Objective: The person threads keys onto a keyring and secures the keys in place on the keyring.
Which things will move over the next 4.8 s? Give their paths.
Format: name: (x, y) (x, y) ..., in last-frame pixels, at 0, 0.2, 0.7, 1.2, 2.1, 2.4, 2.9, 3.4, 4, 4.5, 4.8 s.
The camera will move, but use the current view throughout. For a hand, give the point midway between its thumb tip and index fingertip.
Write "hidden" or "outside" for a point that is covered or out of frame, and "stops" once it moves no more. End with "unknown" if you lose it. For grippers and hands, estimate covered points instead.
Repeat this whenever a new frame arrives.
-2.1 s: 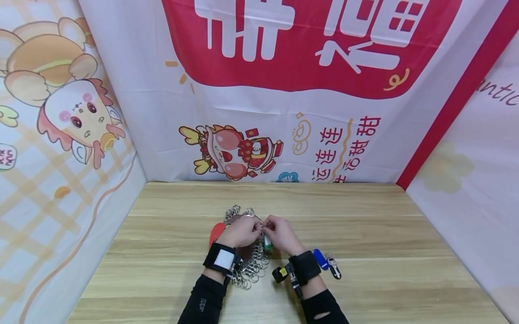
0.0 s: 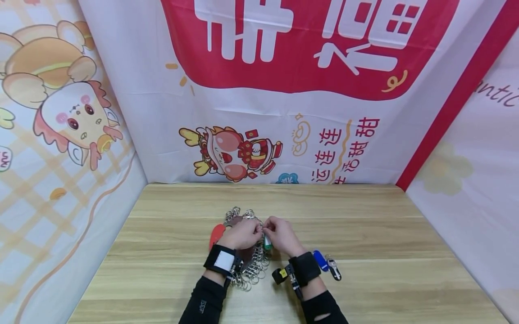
key with green tag: (268, 244) (268, 244) (274, 246) (280, 249) stops
left hand: (256, 234) (256, 234) (252, 232) (250, 239) (258, 255) (259, 257) (263, 256) (263, 252) (259, 254) (255, 253) (253, 252)
right hand: (260, 228) (260, 229) (269, 239) (286, 232) (322, 267) (319, 262) (319, 261) (315, 260) (320, 259) (327, 257) (329, 256)

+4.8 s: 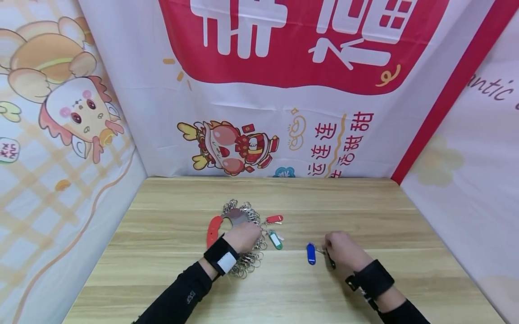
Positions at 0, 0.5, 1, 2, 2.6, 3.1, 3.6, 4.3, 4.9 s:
key with black tag: (331, 259) (305, 237) (278, 234) (266, 240) stops
left hand: (249, 243) (255, 240) (254, 235) (250, 233) stops
right hand: (323, 247) (303, 226) (267, 223) (252, 234) stops

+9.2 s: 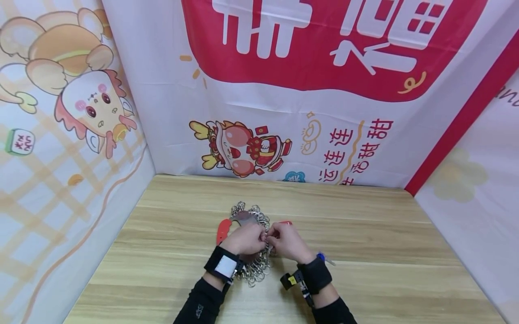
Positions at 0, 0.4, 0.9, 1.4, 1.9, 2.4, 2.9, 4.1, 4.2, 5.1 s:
right hand: (263, 237) (263, 239) (263, 239) (263, 239) (264, 239) (265, 238) (264, 239) (263, 242) (264, 243) (272, 247)

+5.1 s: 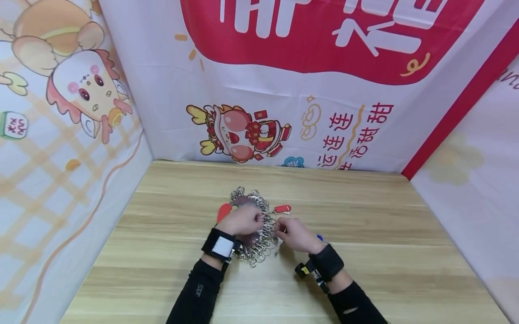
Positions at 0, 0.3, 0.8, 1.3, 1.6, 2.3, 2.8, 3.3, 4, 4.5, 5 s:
key with blue tag: (320, 238) (320, 238) (321, 245) (321, 252) (323, 252) (318, 256) (315, 240) (282, 228) (275, 237) stops
left hand: (257, 225) (253, 220) (254, 231) (258, 246) (258, 246) (258, 249) (260, 244) (259, 231) (261, 224) (260, 226) (257, 231)
right hand: (272, 233) (275, 238) (289, 237) (314, 242) (311, 243) (308, 246) (307, 229) (269, 220) (259, 227) stops

